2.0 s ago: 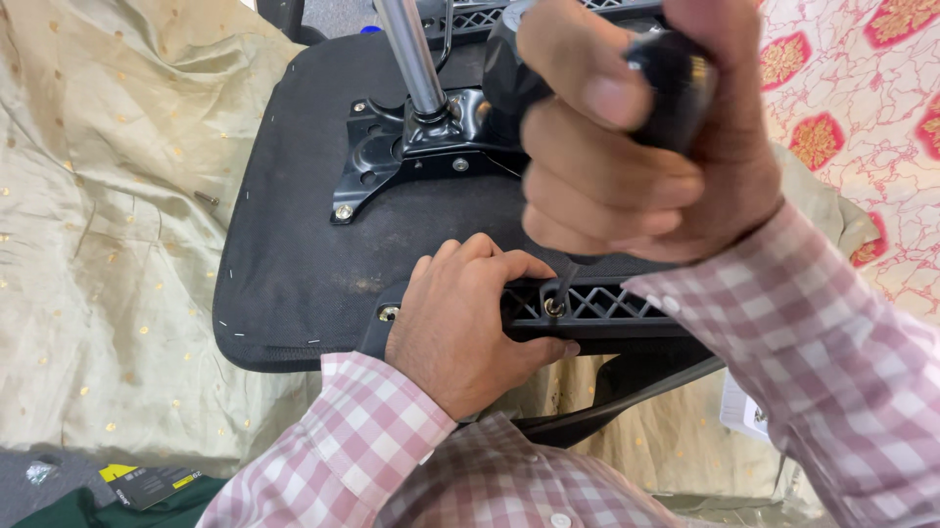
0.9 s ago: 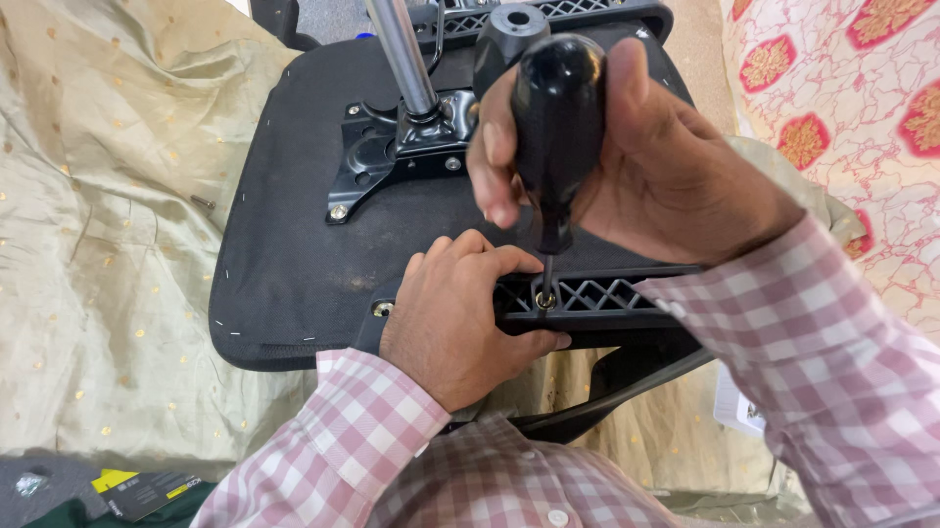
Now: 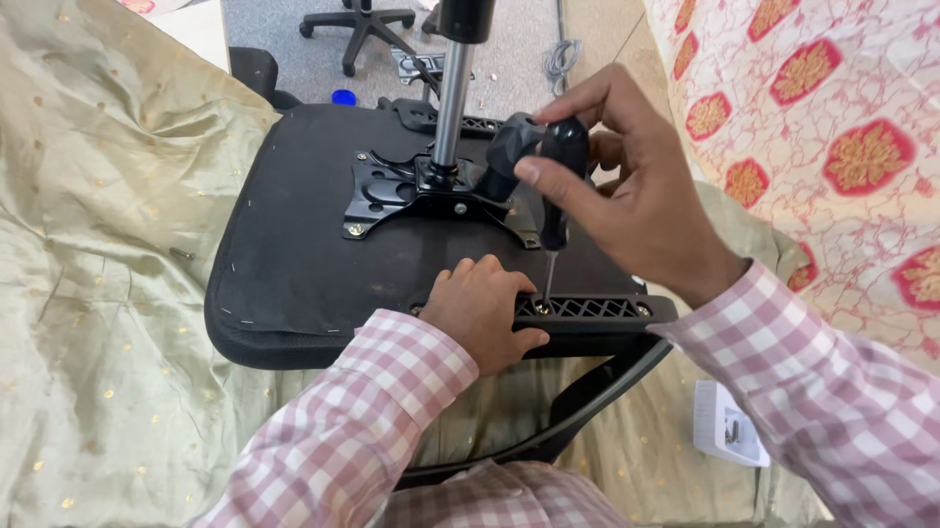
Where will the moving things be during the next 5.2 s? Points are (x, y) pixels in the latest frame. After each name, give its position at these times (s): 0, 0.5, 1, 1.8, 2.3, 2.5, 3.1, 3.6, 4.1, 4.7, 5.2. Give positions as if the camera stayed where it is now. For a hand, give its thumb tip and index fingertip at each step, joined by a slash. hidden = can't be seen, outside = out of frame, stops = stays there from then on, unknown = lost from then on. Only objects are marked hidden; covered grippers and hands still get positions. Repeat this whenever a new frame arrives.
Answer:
black-handled screwdriver: (557, 208) (595, 202) (593, 211) (602, 209) (595, 205) (592, 204) (588, 197) (593, 197) (581, 197) (619, 214) (605, 210)
brass-colored screw: (542, 308) (553, 311) (557, 311) (565, 311) (560, 309) (558, 308) (559, 316) (555, 313) (552, 312) (552, 317) (562, 310)
left hand: (543, 342)/(528, 301) (542, 341)/(528, 298) (545, 343)/(532, 303) (549, 343)/(534, 300) (562, 312)/(560, 293) (560, 296)/(555, 292) (577, 281)/(583, 274) (554, 272)/(571, 269) (564, 277)/(570, 269) (574, 300)/(560, 286) (570, 293)/(569, 280)
right hand: (531, 176)/(553, 130) (602, 142)/(606, 125) (618, 133)/(591, 159) (671, 130)/(624, 144) (671, 130)/(607, 143) (602, 158)/(600, 143) (573, 206)/(569, 187) (565, 204)/(559, 198) (562, 208)/(546, 193) (574, 201)/(571, 188) (607, 200)/(581, 183)

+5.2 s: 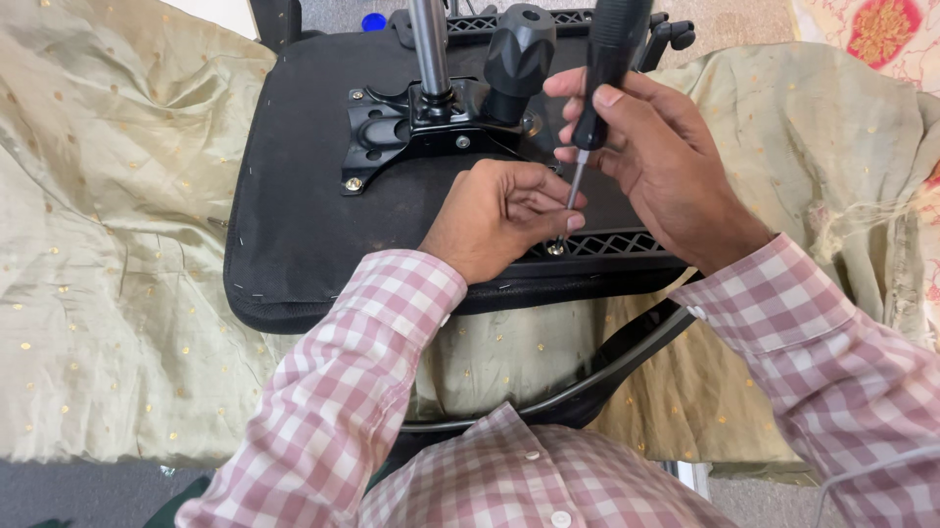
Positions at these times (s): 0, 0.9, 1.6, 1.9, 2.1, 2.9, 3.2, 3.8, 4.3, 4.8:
black-handled screwdriver: (595, 117) (602, 121) (590, 133) (607, 126) (600, 123) (588, 124) (623, 139) (593, 134) (595, 122) (586, 122)
left hand: (575, 225)/(574, 210) (578, 224)/(571, 218) (573, 230)/(546, 227) (569, 241)/(559, 226) (566, 253)/(557, 231) (571, 259)/(560, 234) (570, 257)/(554, 238) stops
right hand: (593, 104)/(563, 89) (577, 150)/(578, 122) (561, 198)/(578, 182) (571, 200)/(582, 196) (579, 202)/(571, 193) (573, 205)/(557, 194) (568, 207)/(570, 199) (564, 208)/(564, 201) (572, 194)/(555, 194) (567, 200)/(557, 194)

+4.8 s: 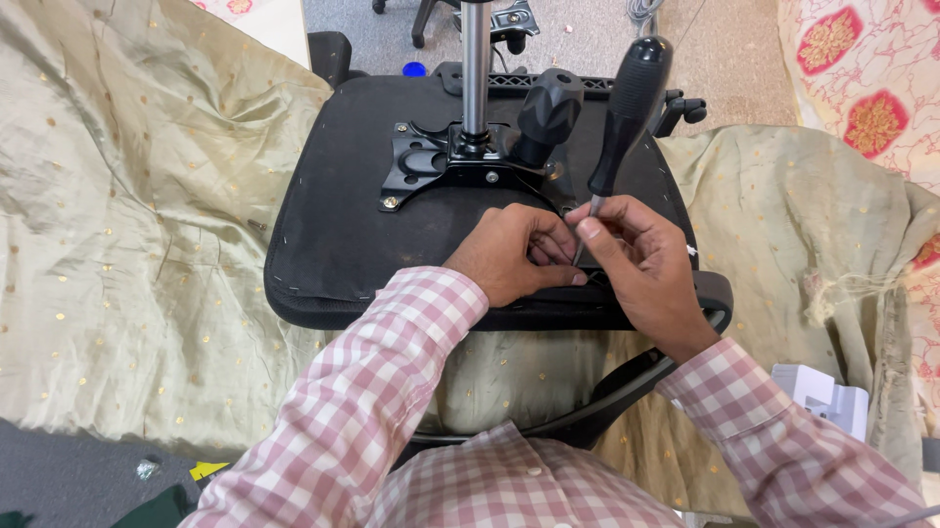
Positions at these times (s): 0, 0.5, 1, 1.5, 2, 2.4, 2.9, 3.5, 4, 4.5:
black-handled screwdriver: (611, 158) (606, 156) (615, 155) (614, 152) (612, 152) (613, 153) (703, 159) (702, 166) (674, 163) (662, 155)
brass-colored screw: hidden hidden hidden hidden hidden hidden hidden hidden (399, 222) (204, 239)
left hand: (584, 283)/(566, 260) (584, 280)/(575, 255) (580, 280)/(573, 263) (586, 282)/(567, 263) (585, 284)/(566, 263) (580, 283)/(570, 266) (585, 270)/(564, 261) (599, 242)/(561, 231) (404, 198)/(398, 207) (231, 225)/(225, 223)
right hand: (587, 226)/(578, 219) (587, 226)/(574, 217) (597, 219)/(589, 202) (596, 219)/(587, 209) (597, 224)/(582, 204) (593, 225)/(590, 198) (647, 200)/(642, 186) (643, 206)/(639, 192) (630, 211)/(621, 199) (619, 196)/(615, 187)

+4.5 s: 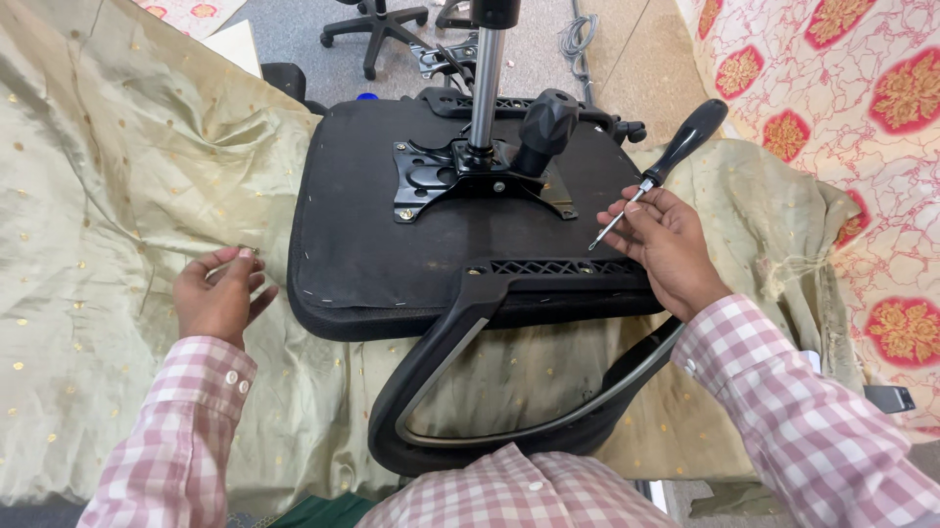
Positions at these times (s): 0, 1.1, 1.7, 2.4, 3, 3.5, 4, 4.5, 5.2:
black-handled screwdriver: (664, 166) (669, 159) (764, 173) (763, 187) (731, 180) (762, 182) (786, 197) (777, 194) (780, 189)
brass-colored screw: hidden hidden (698, 272) (685, 274) (686, 275) (702, 277) (722, 278) stops
left hand: (249, 253)/(239, 253) (526, 240)/(520, 227) (667, 293)/(618, 256) (708, 291)/(683, 267) (709, 263)/(694, 258) (710, 264)/(688, 263) (679, 317)/(670, 269) (724, 251)/(726, 238) (708, 253)/(715, 239)
right hand: (631, 202)/(624, 196) (640, 198)/(633, 190) (732, 223)/(718, 211) (730, 238)/(721, 227) (716, 222)/(728, 208) (746, 205)/(750, 156) (835, 94)/(826, 163) (790, 139)/(788, 114) (830, 130)/(811, 111)

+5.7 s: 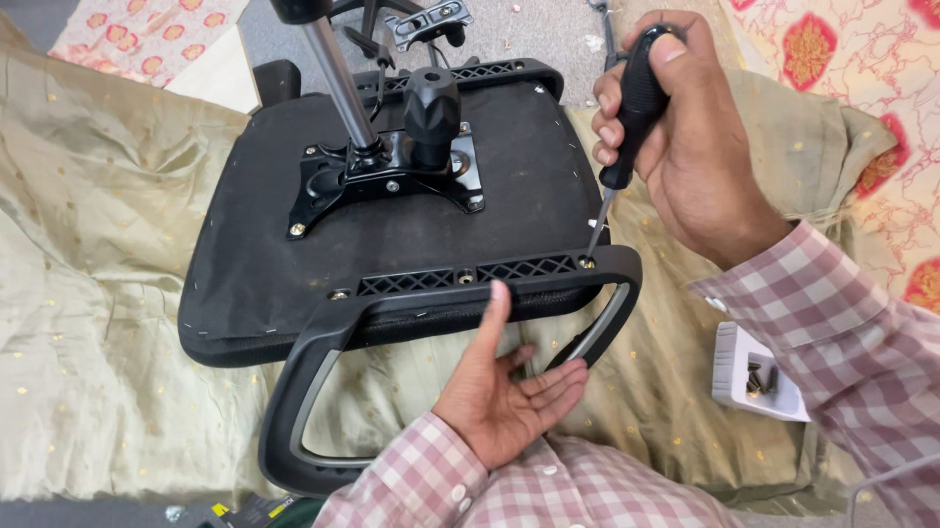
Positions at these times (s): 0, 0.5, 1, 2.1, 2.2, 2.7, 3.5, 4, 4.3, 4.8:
black-handled screwdriver: (626, 151) (608, 143) (596, 126) (608, 127) (605, 123) (597, 121) (594, 117) (577, 114) (576, 117) (629, 123)
left hand: (495, 293)/(541, 349) (463, 263)/(477, 278) (468, 257)/(482, 269) stops
right hand: (666, 46)/(636, 56) (655, 24)/(615, 44) (583, 22)/(587, 49) (621, 63)/(608, 60) (645, 57)/(597, 59) (629, 65)/(572, 67) (574, 129)/(576, 133) (555, 135)/(550, 163) (577, 126)/(564, 135) (585, 125)/(582, 122)

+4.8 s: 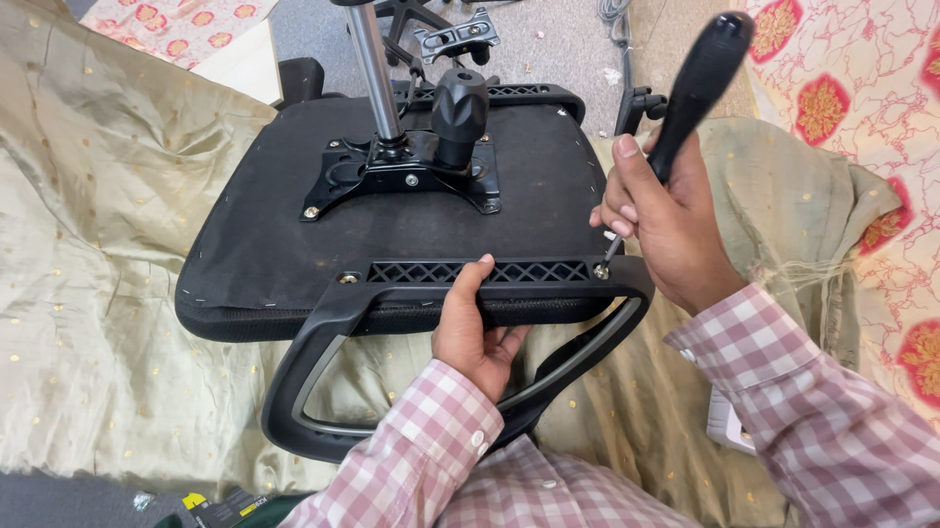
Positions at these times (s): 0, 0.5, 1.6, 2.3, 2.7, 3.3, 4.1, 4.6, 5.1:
black-handled screwdriver: (664, 150) (666, 148) (715, 161) (666, 139) (684, 145) (641, 132) (645, 134) (637, 136) (645, 134)
right hand: (621, 146)/(617, 143) (630, 139)/(635, 118) (658, 130)/(664, 126) (684, 115)/(655, 116) (664, 105)/(643, 128) (656, 123)/(631, 113) (648, 123)/(629, 124) (639, 132)/(623, 130) (631, 134)/(639, 130)

